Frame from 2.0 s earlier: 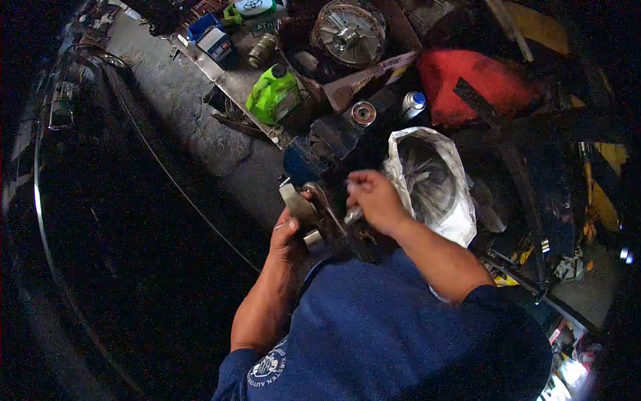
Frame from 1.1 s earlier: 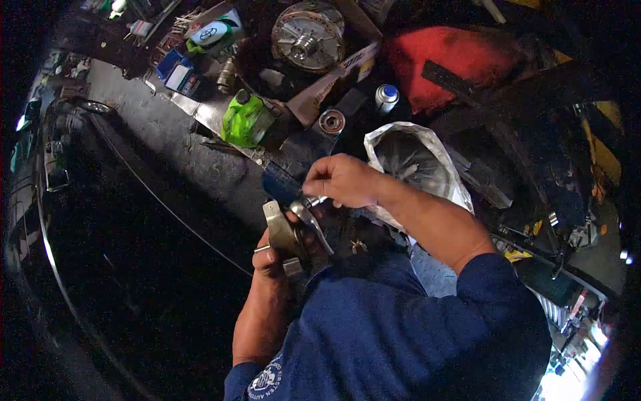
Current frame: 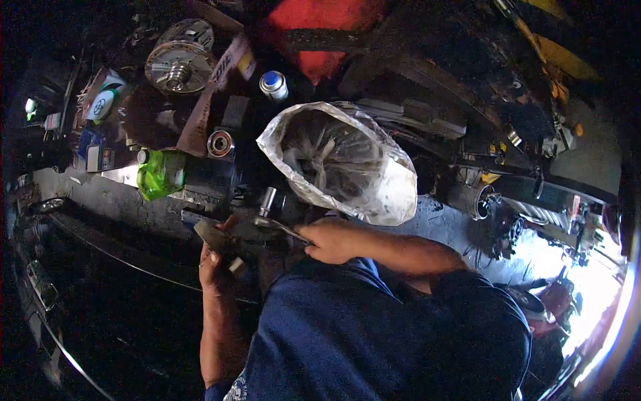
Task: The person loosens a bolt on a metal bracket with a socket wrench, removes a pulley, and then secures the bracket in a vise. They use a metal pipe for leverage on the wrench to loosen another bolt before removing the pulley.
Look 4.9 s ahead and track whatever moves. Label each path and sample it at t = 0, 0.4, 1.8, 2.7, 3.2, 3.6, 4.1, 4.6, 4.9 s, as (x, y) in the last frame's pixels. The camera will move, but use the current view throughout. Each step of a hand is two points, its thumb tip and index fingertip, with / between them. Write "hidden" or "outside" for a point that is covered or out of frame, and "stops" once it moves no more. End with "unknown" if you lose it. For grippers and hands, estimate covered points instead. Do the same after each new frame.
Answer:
metal bracket with pulley: (217, 239) (190, 247) (128, 224) (112, 203) (105, 192) (113, 210) (128, 222) (137, 219) (135, 221)
ratchet socket wrench: (279, 227) (267, 201) (156, 189) (168, 183) (180, 168) (173, 175) stops
green plastic jug: (160, 173) (160, 173) (160, 173) (130, 174) (115, 170) (120, 174) stops
small steel bushing sleeve: (236, 265) (208, 274) hidden (109, 227) (108, 206) (110, 211) (113, 217) (118, 224) (117, 228)
left hand: (216, 255)/(221, 226) (193, 266)/(197, 234) (134, 232)/(134, 216) (116, 213)/(118, 196) (109, 193)/(108, 184) (118, 209)/(116, 204) (129, 225)/(133, 210) stops
right hand: (305, 253)/(299, 240) (300, 227)/(286, 206) (152, 189)/(152, 182) (173, 190)/(170, 187) (184, 200)/(190, 188) (167, 210)/(169, 189) (136, 226)/(124, 216) (133, 221)/(130, 207) (132, 222)/(127, 210)

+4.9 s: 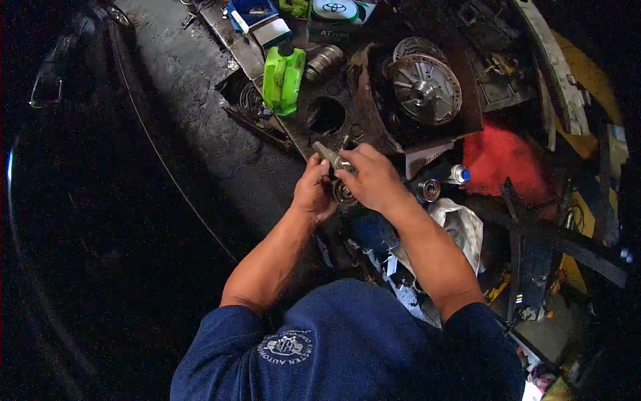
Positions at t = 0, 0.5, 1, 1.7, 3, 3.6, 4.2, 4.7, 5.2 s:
metal bracket with pulley: (337, 169) (332, 172) (328, 177) (326, 180) (350, 150) (324, 158) (282, 182) (284, 183) (339, 212)
small steel bushing sleeve: (346, 166) (337, 165) (334, 172) (330, 174) (293, 129) stops
left hand: (328, 161)/(332, 152) (321, 161)/(326, 151) (317, 170)/(322, 159) (313, 173)/(319, 164) (297, 133)/(291, 124) (313, 154)/(318, 152) (277, 174)/(282, 175) (273, 177)/(284, 173) (341, 217)/(353, 190)
right hand: (343, 171)/(344, 153) (361, 157)/(359, 141) (325, 192)/(342, 175) (336, 190)/(338, 184) (357, 160)/(350, 154) (333, 178)/(344, 166) (316, 153)/(316, 148) (309, 150)/(314, 141) (346, 190)/(344, 172)

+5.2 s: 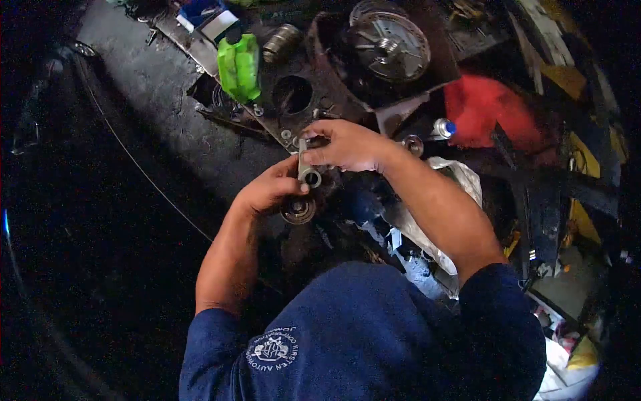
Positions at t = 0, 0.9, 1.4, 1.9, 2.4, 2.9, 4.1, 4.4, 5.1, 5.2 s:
metal bracket with pulley: (306, 183) (422, 250) (412, 224) (409, 180) (409, 205) (367, 165) (368, 172) stops
steel vise handle bar: (331, 219) (331, 219) (331, 219) (331, 219) (331, 219) (352, 238) (307, 187) (309, 185) (332, 227) (320, 208)
left hand: (305, 188)/(318, 158) (431, 273)/(433, 233) (423, 227)/(416, 209) (406, 191)/(404, 161) (409, 212)/(398, 193) (368, 162)/(365, 164) (367, 167)/(365, 175) stops
right hand: (307, 159)/(305, 142) (430, 243)/(417, 220) (425, 213)/(423, 209) (405, 211)/(414, 179) (408, 219)/(419, 186) (349, 251)/(360, 241) (300, 175)/(299, 177) (300, 177)/(298, 178) (309, 238)/(322, 221) (271, 192)/(282, 178)

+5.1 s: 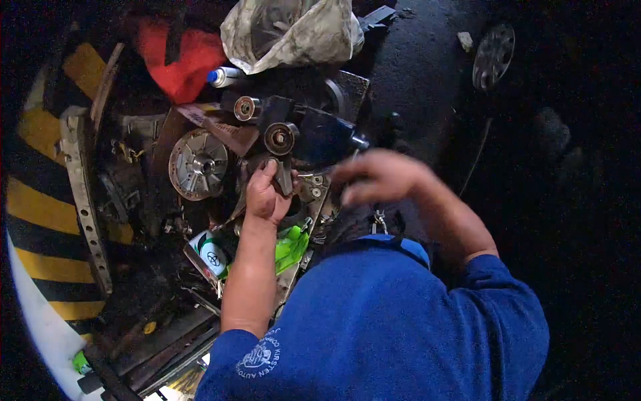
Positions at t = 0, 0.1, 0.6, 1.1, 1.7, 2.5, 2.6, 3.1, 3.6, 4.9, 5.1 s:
steel vise handle bar: (356, 152) (358, 151) (379, 114) (373, 115) (367, 126) (357, 135) (359, 135) (366, 129) (363, 130) (377, 139) (386, 140)
right hand: (351, 204)/(340, 183) (338, 230)/(329, 218) (387, 107)/(375, 95) (378, 111)/(372, 104) (365, 140)/(361, 120) (373, 132)/(371, 114) (375, 130)/(372, 113) (378, 130)/(377, 115) (377, 130)/(377, 113) (372, 120)/(371, 120) (371, 155)/(369, 152)

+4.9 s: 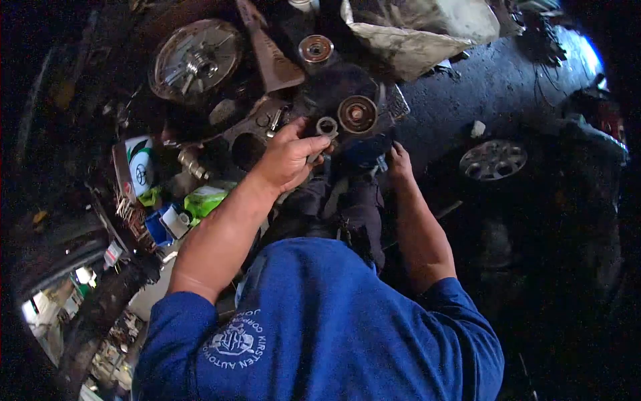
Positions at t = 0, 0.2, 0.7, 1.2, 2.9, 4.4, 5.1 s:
steel vise handle bar: (382, 160) (382, 164) (382, 162) (377, 162) (359, 155) (371, 155) (364, 161)
left hand: (326, 137)/(330, 122) (326, 136)/(328, 122) (324, 134)/(328, 122) (333, 130)/(335, 124) (338, 132)/(342, 110) (334, 126)/(332, 105) (338, 126)/(339, 107)
right hand: (388, 143)/(385, 140) (360, 166)/(358, 162) (351, 164)/(343, 169) (347, 165)/(345, 165) (342, 166)/(339, 159) (381, 156)/(385, 141) (346, 162)/(346, 160)

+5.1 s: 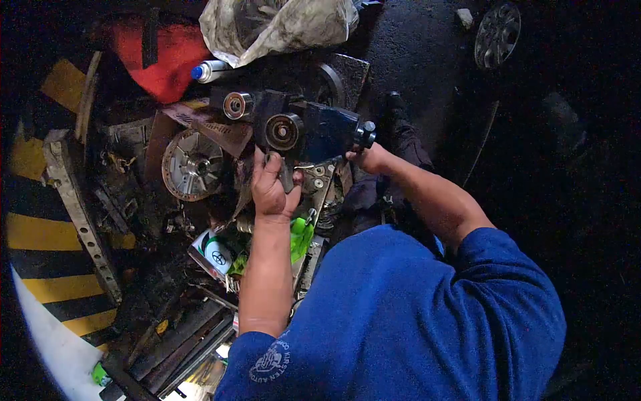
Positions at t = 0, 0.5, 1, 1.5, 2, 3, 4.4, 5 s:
metal bracket with pulley: (279, 148) (278, 147) (296, 127) (296, 130) (287, 128) (274, 151) stops
steel vise handle bar: (363, 140) (361, 140) (350, 145) (349, 146) (359, 144) (377, 81) (382, 118) (370, 114)
left hand: (277, 154)/(270, 137) (276, 155)/(273, 137) (301, 146)/(298, 107) (303, 143)/(302, 108) (303, 134)/(279, 107) (293, 158)/(248, 134) (304, 155)/(245, 129) (319, 226)/(298, 229)
right hand: (346, 155)/(348, 152) (340, 172)/(340, 174) (342, 176)/(346, 177) (343, 176)/(343, 176) (350, 177)/(349, 175) (368, 51)/(376, 47) (366, 75)/(376, 78) (368, 104)/(372, 94)

